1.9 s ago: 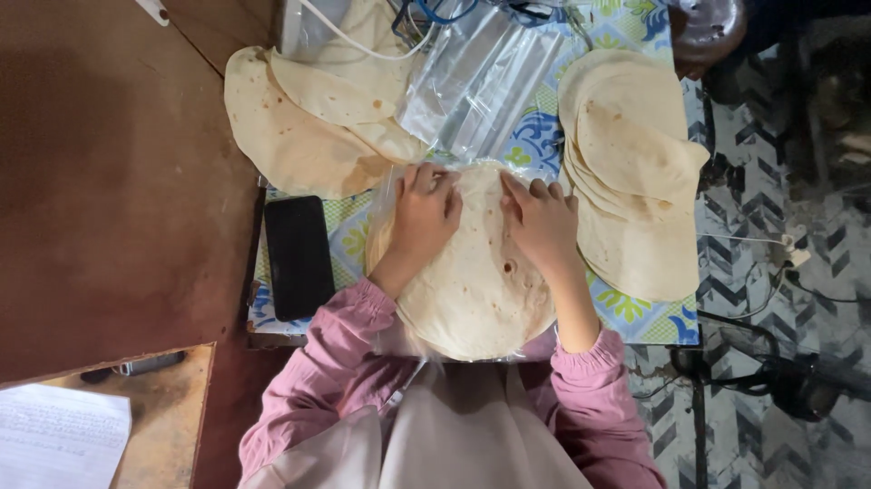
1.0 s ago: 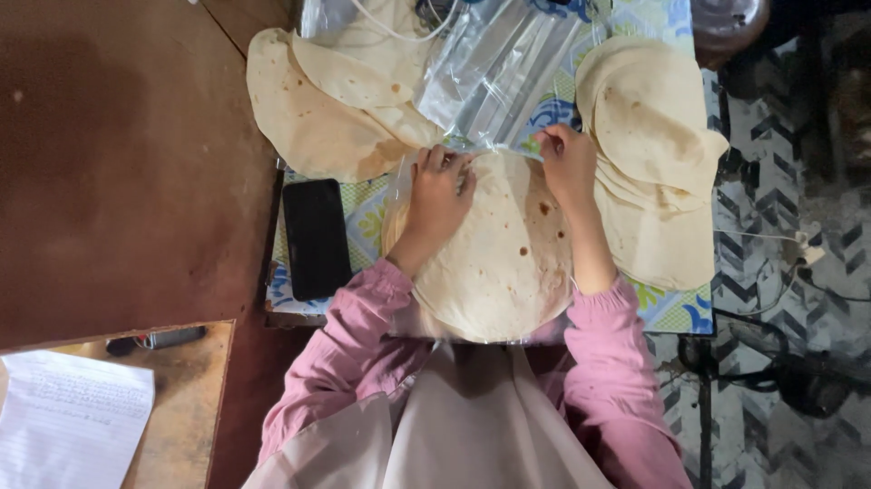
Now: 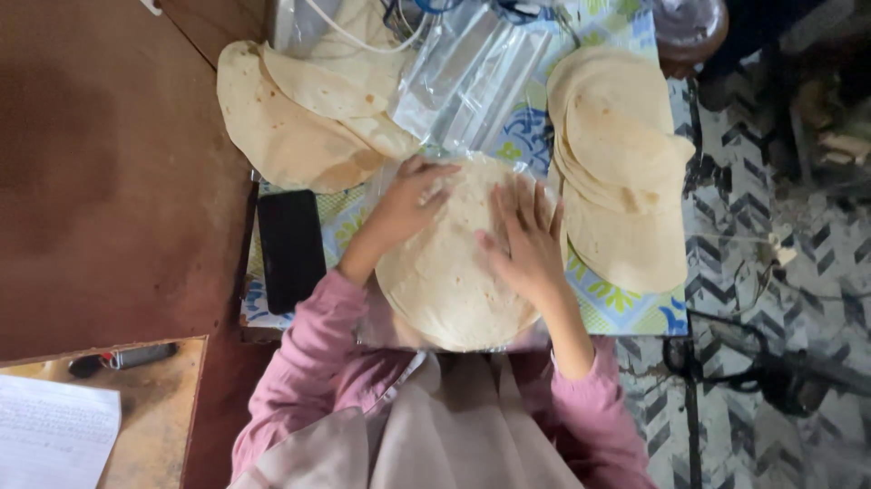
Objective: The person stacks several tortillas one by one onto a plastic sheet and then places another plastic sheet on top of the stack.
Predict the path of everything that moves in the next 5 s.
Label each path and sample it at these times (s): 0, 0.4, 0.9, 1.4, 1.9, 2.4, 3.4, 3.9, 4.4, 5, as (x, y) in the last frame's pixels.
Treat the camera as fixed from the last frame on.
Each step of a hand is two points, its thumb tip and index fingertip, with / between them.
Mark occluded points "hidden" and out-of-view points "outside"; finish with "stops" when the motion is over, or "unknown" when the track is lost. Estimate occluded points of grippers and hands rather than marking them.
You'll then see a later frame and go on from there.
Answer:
wrinkled tortilla with small dark spots: (463, 253) (479, 267) stops
clear plastic sheet: hidden hidden hidden (477, 96) (532, 297) (470, 269) stops
tortilla with large brown spots: (629, 144) (629, 144) (629, 144) (629, 144) (629, 144) (629, 144) (629, 144) (629, 144) (653, 158) (643, 157)
left hand: (448, 195)/(456, 170) (422, 122)/(402, 101) (454, 96)/(451, 78) (457, 91)/(461, 91) (463, 256)/(453, 224) (407, 222)/(370, 172) (392, 294)/(374, 243) (460, 267)/(448, 215) (459, 259)/(450, 212) (433, 288)/(431, 258)
right hand: (481, 234)/(502, 183) (466, 263)/(480, 209) (470, 262)/(484, 214) (480, 266)/(491, 218) (646, 278)/(553, 233) (564, 256)/(562, 230) (573, 286)/(599, 248) (585, 206)/(595, 193) (611, 175)/(607, 160) (628, 168)/(627, 164)

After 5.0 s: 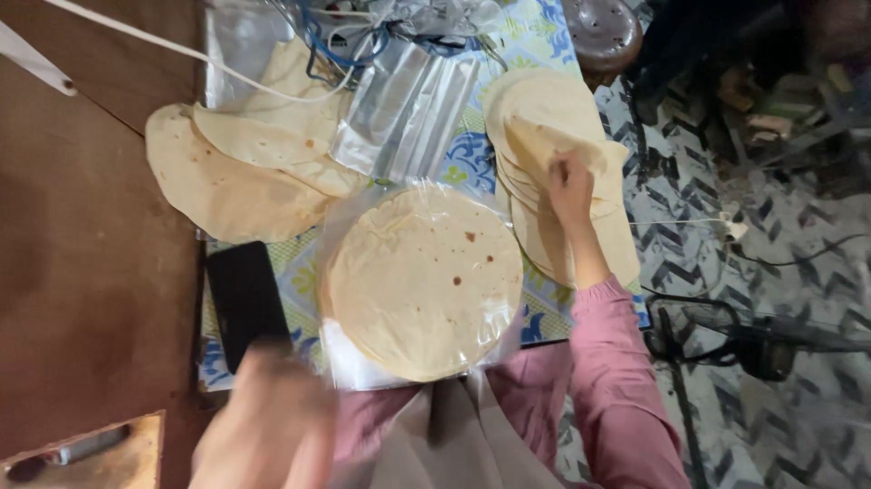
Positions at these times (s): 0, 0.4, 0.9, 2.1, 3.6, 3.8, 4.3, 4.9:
tortilla with large brown spots: (566, 152) (671, 143) (657, 241) (429, 262) (414, 283) (410, 304) stops
clear plastic sheet: hidden hidden hidden hidden hidden hidden (396, 125) (409, 140)
left hand: (369, 314)/(363, 285) (378, 313)/(377, 280) (377, 333)/(388, 291) (342, 258)/(358, 248) (416, 302)/(398, 251) (373, 215)/(374, 204) (367, 163)/(365, 159) (457, 158)/(427, 114)
right hand: (557, 165)/(554, 161) (729, 138)/(730, 138) (777, 201)/(772, 205) (519, 263)/(502, 240) (430, 304)/(438, 251) (428, 302)/(437, 250) (423, 305)/(437, 254) (453, 170)/(446, 159)

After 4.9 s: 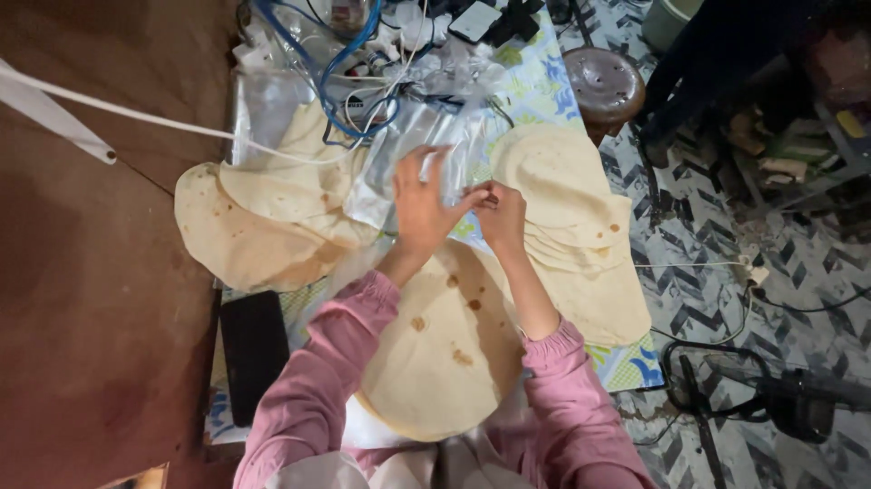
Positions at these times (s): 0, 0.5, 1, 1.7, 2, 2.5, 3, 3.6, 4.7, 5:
clear plastic sheet: (433, 174) (474, 173) (583, 183) (443, 337) (430, 326) (429, 319) (426, 320) (422, 323) (416, 338) (416, 338)
left hand: (477, 189)/(449, 150) (384, 164)/(385, 163) (447, 210)/(417, 151) (335, 384)/(326, 382) (350, 277)/(345, 273) (343, 261)/(342, 262) (345, 347)/(337, 332) (337, 353)/(337, 355) (433, 355)/(410, 304) (431, 356)/(408, 304)
right hand: (473, 201)/(467, 191) (551, 193)/(550, 188) (634, 197)/(620, 197) (535, 296)/(530, 283) (496, 265)/(507, 269) (485, 225)/(504, 228) (521, 326)/(538, 290) (516, 341)/(525, 308) (501, 202)/(520, 173) (528, 193)/(531, 189)

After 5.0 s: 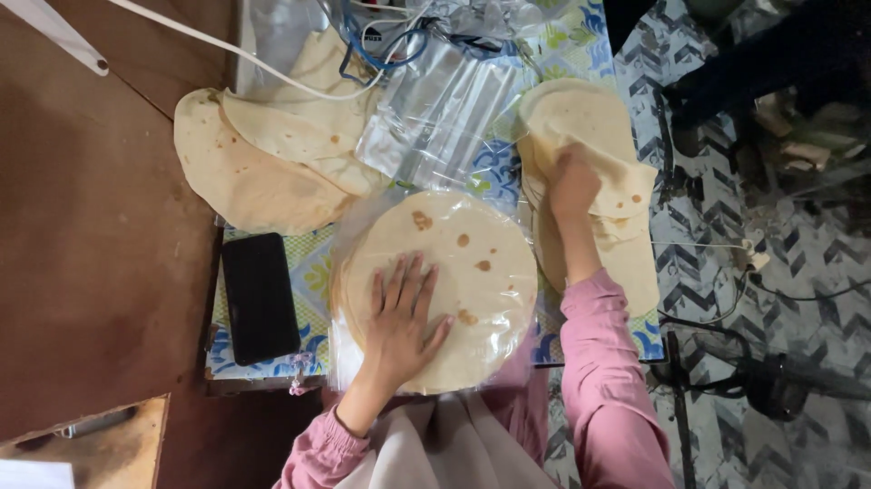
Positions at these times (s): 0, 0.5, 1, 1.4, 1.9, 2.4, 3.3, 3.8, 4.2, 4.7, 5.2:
pale tortilla with a few edge spots: hidden hidden hidden (582, 376) (641, 318) outside outside outside outside (559, 478) (569, 191)
pale tortilla with small light spots: (596, 166) (705, 192) (626, 240) (617, 318) (806, 421) (596, 254) (592, 239) (629, 237) (663, 238) (708, 276) (712, 345)
left hand: (450, 320)/(432, 264) (449, 324)/(431, 271) (461, 320)/(434, 271) (572, 311)/(601, 335) (521, 281)/(560, 286) outside outside outside outside (566, 411)/(552, 421) (529, 184)/(530, 165)
right hand: (555, 162)/(558, 159) (755, 169)/(749, 171) (738, 225)/(724, 225) (647, 309)/(642, 303) (861, 472)/outside (589, 242)/(601, 228) (572, 226)/(583, 196) (738, 153)/(716, 170) (695, 196)/(707, 197) (803, 238)/(788, 241) (804, 312)/(795, 321)

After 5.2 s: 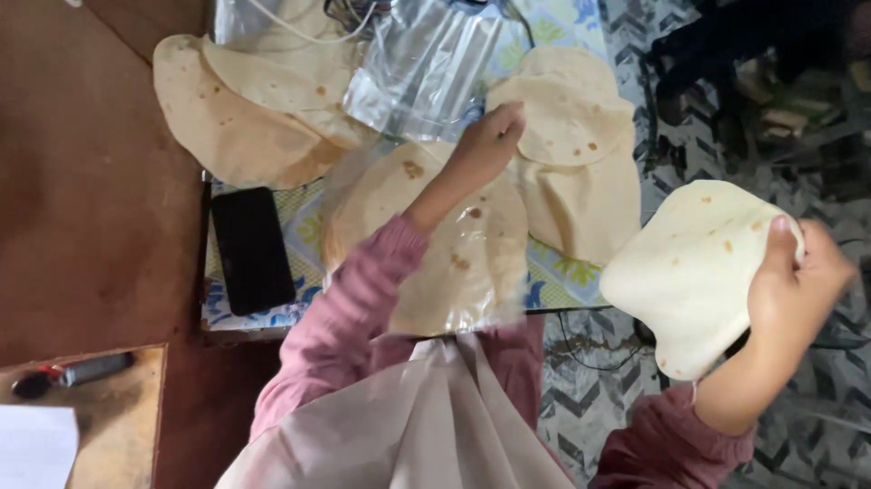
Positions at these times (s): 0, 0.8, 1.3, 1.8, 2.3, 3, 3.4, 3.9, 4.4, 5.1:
clear plastic sheet: (433, 244) (433, 244) (433, 244) (416, 227) (414, 229) (441, 172) stops
pale tortilla with small light spots: (694, 272) (495, 396) (478, 409) (497, 410) (476, 405) (448, 295) (437, 229) (435, 215) stops
left hand: (521, 122)/(520, 105) (449, 413)/(468, 392) (447, 418)/(458, 396) (461, 423)/(472, 402) (454, 424)/(462, 391) (369, 239)/(380, 208) (364, 217)/(339, 174) (347, 221)/(324, 194) (344, 225)/(325, 201) (342, 232)/(324, 208)
right hand: (781, 225)/(772, 236) (489, 260)/(474, 225) (515, 146)/(515, 134) (438, 180)/(436, 167) (409, 163)/(408, 133) (540, 244)/(518, 221) (515, 223)/(511, 188) (502, 221)/(514, 186) (501, 225)/(514, 198) (512, 234)/(523, 207)

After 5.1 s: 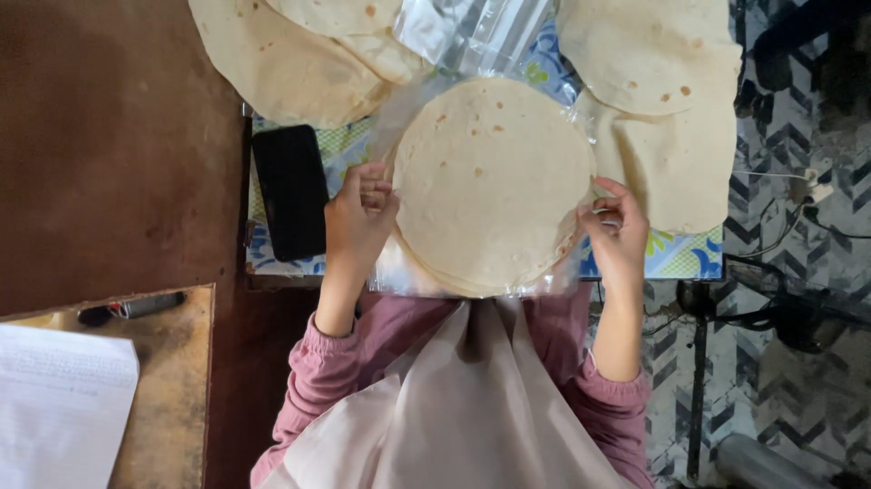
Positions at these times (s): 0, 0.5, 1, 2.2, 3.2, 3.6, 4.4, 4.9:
pale tortilla with a few edge spots: (648, 57) (648, 57) (648, 57) (648, 57) (648, 57) (648, 57) (648, 57) (656, 75)
pale tortilla with small light spots: (490, 182) (489, 189) (487, 197) (476, 193) (483, 265) (477, 171) (314, 59) (314, 59)
left hand: (396, 195)/(379, 167) (394, 188)/(383, 167) (396, 99)/(383, 79) (403, 157)/(399, 146) (424, 213)/(429, 205) (409, 94)/(412, 71) (416, 202)/(412, 151) (433, 224)/(440, 197)
right hand: (579, 212)/(596, 183) (566, 197)/(579, 174) (581, 135)/(588, 116) (544, 174)/(552, 162) (550, 271)/(550, 245) (612, 232)/(556, 205) (625, 160)/(638, 135) (740, 74)/(732, 64)

